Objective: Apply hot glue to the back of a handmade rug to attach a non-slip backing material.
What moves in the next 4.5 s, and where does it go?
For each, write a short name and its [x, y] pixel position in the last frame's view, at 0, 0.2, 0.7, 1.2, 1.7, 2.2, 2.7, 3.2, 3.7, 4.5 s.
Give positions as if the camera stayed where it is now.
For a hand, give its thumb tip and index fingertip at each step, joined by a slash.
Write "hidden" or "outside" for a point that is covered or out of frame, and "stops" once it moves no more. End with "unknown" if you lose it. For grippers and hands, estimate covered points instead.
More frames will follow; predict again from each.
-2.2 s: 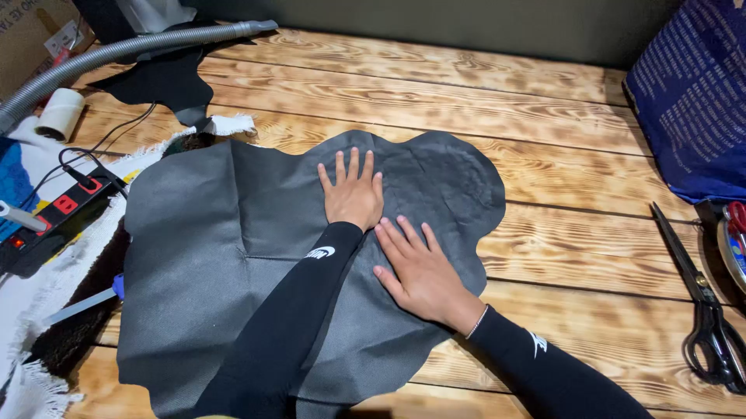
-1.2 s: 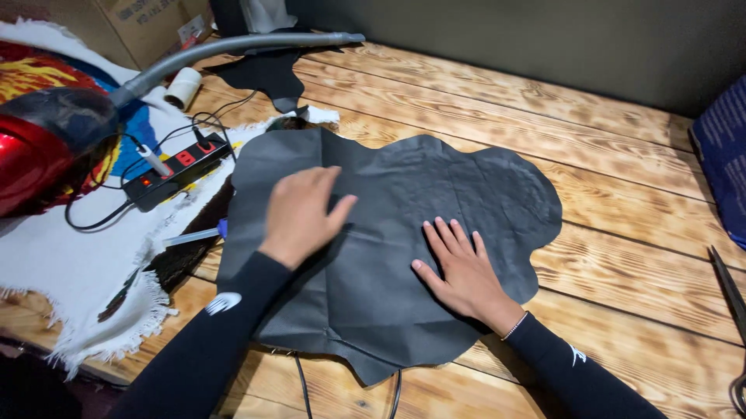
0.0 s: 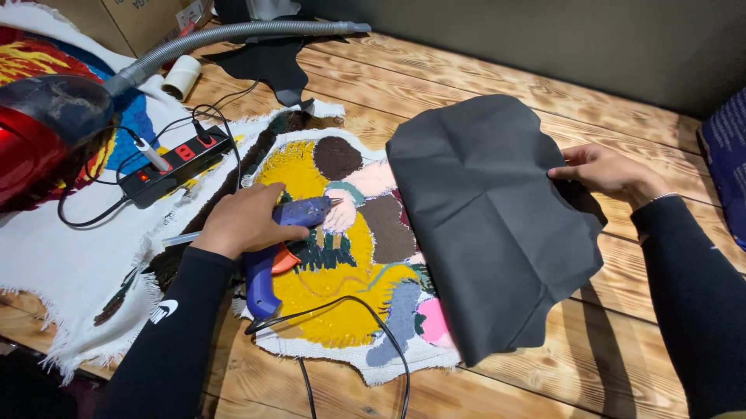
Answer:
black backing fabric sheet: [495, 221] [493, 224] [468, 216] [447, 200] [447, 200] [447, 200] [447, 200] [447, 200] [473, 191] [466, 185]
blue hot glue gun: [274, 227] [279, 224] [270, 215] [346, 196] [406, 137] [407, 133] [426, 144] [436, 147] [442, 131] [438, 128]
left hand: [304, 232]/[279, 187] [299, 239]/[272, 209] [291, 208]/[282, 214] [357, 172]/[355, 199] [311, 135]/[306, 147] [348, 213]/[334, 157] [352, 221]/[336, 161] [366, 160]/[354, 140] [409, 125]/[405, 126] [408, 122]/[407, 121]
right hand: [553, 172]/[541, 172] [539, 171]/[544, 157] [442, 190]/[450, 154] [370, 259]/[370, 195] [422, 179]/[431, 195] [425, 173]/[429, 184] [440, 179]/[434, 184] [434, 176]/[434, 185] [445, 165]/[439, 177] [442, 163]/[447, 187]

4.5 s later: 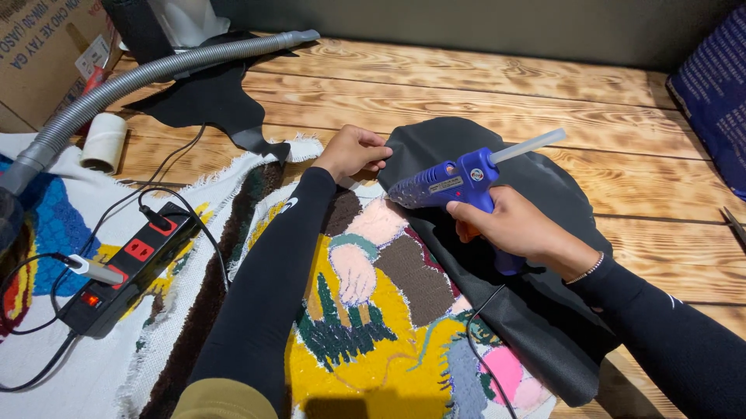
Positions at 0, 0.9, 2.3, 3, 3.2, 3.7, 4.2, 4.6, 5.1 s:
blue hot glue gun: [455, 185] [440, 191] [442, 193] [444, 194] [447, 189] [453, 185] [459, 197] [456, 197] [453, 209]
left hand: [389, 152]/[387, 150] [385, 144]/[389, 147] [381, 137]/[386, 138] stops
right hand: [452, 208]/[462, 231] [438, 213]/[452, 233] [438, 208]/[439, 227] [437, 213]/[455, 234] [441, 207]/[458, 229] [447, 203]/[472, 228] [453, 218]/[469, 229] [450, 217]/[480, 237] [448, 233]/[480, 252]

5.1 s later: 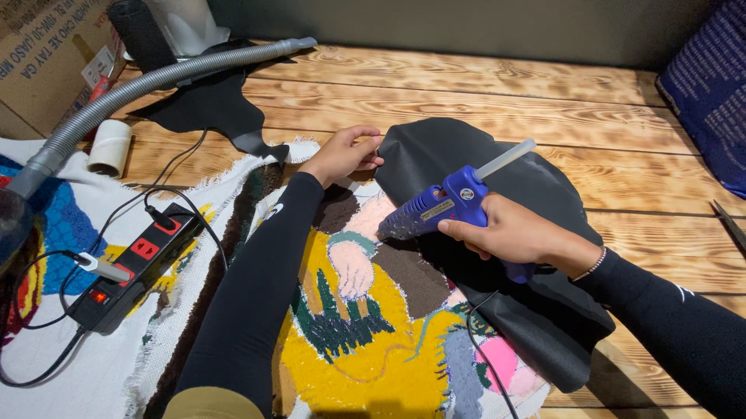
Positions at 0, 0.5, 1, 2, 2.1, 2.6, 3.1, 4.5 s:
blue hot glue gun: [446, 206] [461, 206] [462, 199] [466, 217] [472, 215] [478, 214] [482, 217] [501, 234]
right hand: [442, 229]/[474, 247] [464, 231]/[456, 217] [454, 220]/[472, 231] [459, 238]/[488, 260] [463, 235]/[492, 255] [471, 234]/[466, 218] [478, 242]/[488, 246] [489, 261]/[486, 233]

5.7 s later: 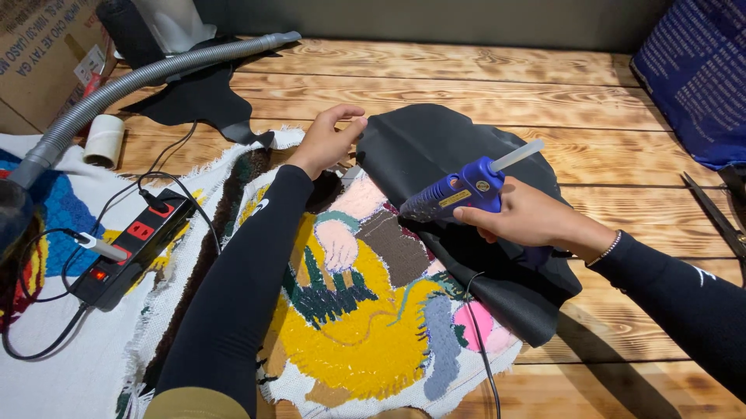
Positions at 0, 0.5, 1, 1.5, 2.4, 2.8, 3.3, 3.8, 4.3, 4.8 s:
blue hot glue gun: [463, 196] [436, 212] [457, 213] [449, 229] [470, 234] [471, 239] [488, 233] [467, 254] [498, 243] [512, 264]
left hand: [364, 123]/[363, 114] [375, 150]/[379, 141] [387, 167]/[391, 159] [385, 162]/[391, 154] [390, 161]/[398, 153] [391, 161]/[399, 153] [395, 161]/[403, 153] [390, 159]/[399, 152] [401, 162]/[411, 155] [450, 211]/[458, 186]
right hand: [457, 216]/[486, 232] [434, 232]/[465, 255] [452, 234]/[490, 254] [446, 253]/[468, 273] [469, 254]/[461, 250] [464, 263]/[500, 283] [483, 258]/[496, 262] [462, 278]/[497, 300] [498, 270]/[518, 281] [502, 289]/[505, 274]

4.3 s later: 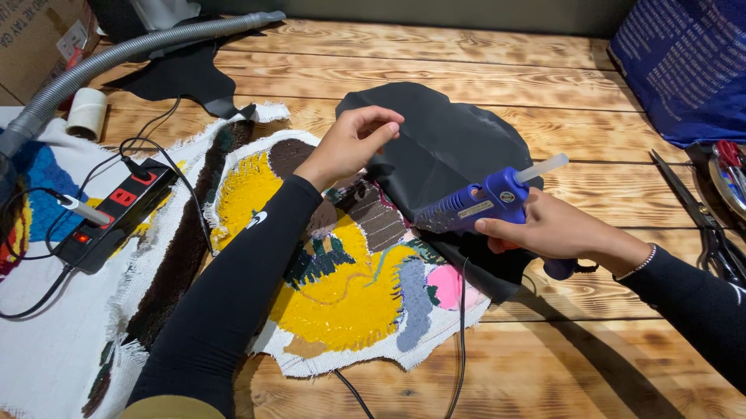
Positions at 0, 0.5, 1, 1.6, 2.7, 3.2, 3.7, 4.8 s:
black backing fabric sheet: [441, 169] [441, 169] [452, 163] stops
blue hot glue gun: [484, 205] [496, 222] [509, 237] [521, 273] [522, 249] [516, 253] [547, 256] [557, 277]
left hand: [393, 127]/[402, 122] [439, 176]/[447, 154] [424, 227]/[440, 209] [452, 223]/[452, 189] [453, 202]/[444, 195] stops
right hand: [482, 229]/[501, 240] [486, 244]/[489, 232] [504, 262]/[493, 246] [508, 299]/[510, 280] [509, 269]/[512, 252] [506, 274]/[503, 256] [532, 276]/[533, 254] [551, 303]/[547, 271]

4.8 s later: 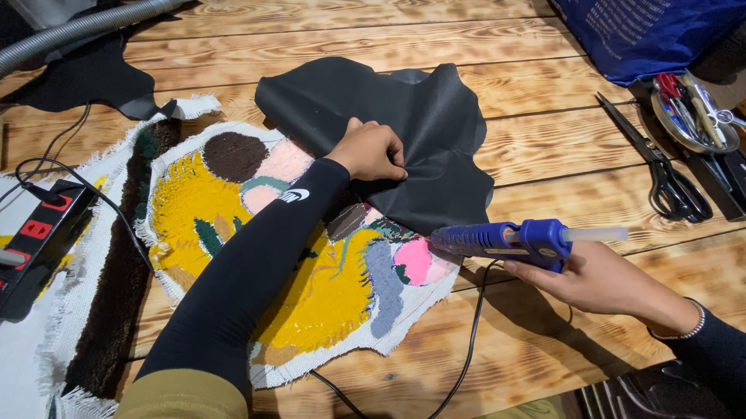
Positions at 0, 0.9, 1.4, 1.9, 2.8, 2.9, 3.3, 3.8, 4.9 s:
blue hot glue gun: [513, 243] [525, 247] [531, 250] [546, 246] [557, 251] [555, 251] [545, 257] [515, 254] [482, 238]
right hand: [509, 272]/[503, 239] [513, 271]/[510, 244] [519, 277]/[516, 259] [532, 272]/[536, 257] [545, 280]/[551, 274] [544, 281]/[541, 263] [538, 286]/[551, 283] [505, 284]/[503, 266] [474, 266]/[480, 250]

